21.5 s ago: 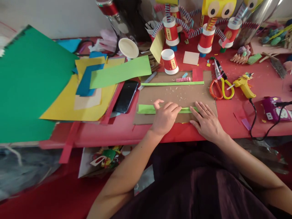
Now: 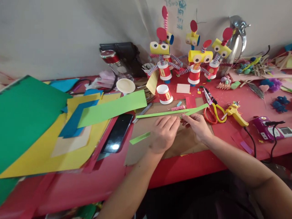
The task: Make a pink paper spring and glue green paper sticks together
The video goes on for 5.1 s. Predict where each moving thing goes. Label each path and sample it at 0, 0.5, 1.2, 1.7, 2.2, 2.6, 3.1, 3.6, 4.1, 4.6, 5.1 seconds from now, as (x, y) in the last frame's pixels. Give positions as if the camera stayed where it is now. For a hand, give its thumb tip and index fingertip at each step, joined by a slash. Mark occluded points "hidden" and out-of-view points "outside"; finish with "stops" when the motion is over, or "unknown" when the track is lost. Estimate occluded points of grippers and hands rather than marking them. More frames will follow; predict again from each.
folded green paper strip: (170, 123) (175, 124) (176, 121) (177, 124) (175, 126) (173, 125) (173, 127) (174, 128) (170, 130) (157, 135) (158, 135)
yellow hot glue gun: (235, 113) (235, 113) (235, 113) (235, 113) (235, 113) (235, 113) (235, 113) (235, 113) (235, 113) (233, 111) (225, 120)
left hand: (177, 121)/(181, 119) (176, 121)/(177, 123) (177, 124)/(173, 126) (179, 126)/(173, 127) (180, 123)/(177, 127) (178, 124)/(174, 127) (180, 125)/(174, 127) (182, 127)/(177, 128) (182, 127)/(184, 117) (181, 126)/(185, 122) (182, 125)/(186, 122)
right hand: (179, 115)/(182, 121) (182, 113)/(186, 121) (203, 100)/(198, 104) (189, 108)/(189, 113) (179, 114)/(185, 123) (205, 95)/(202, 105) (191, 109)/(191, 113) (191, 110)/(190, 114) (188, 114)/(188, 119) (233, 120)/(233, 114) (218, 125)/(219, 131)

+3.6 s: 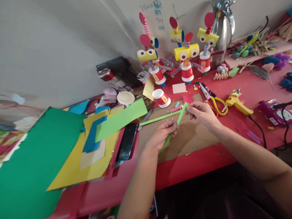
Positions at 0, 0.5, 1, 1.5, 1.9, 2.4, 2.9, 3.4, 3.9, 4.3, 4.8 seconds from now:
folded green paper strip: (172, 130) (171, 131) (161, 138) (162, 138) (162, 139) (162, 140) (161, 140) (155, 139) (158, 139) (166, 131) (177, 130)
yellow hot glue gun: (237, 102) (237, 102) (235, 101) (222, 113) (210, 122) (207, 121) (221, 104) (227, 102) stops
left hand: (181, 126)/(176, 128) (182, 126)/(183, 116) (183, 125)/(186, 120) (183, 124)/(187, 121) (183, 125)/(187, 121) (184, 125)/(187, 122) (183, 124)/(186, 122) (174, 118)/(177, 118) (175, 120)/(178, 117) (175, 121)/(175, 123) (172, 116)/(172, 119)
right hand: (185, 108)/(186, 112) (186, 113)/(187, 117) (236, 109)/(236, 103) (217, 118)/(221, 124) (204, 126)/(211, 132) (203, 126)/(210, 132) (220, 109)/(222, 108) (176, 117)/(179, 123) (178, 110)/(182, 115) (191, 95)/(188, 100) (168, 126)/(170, 127)

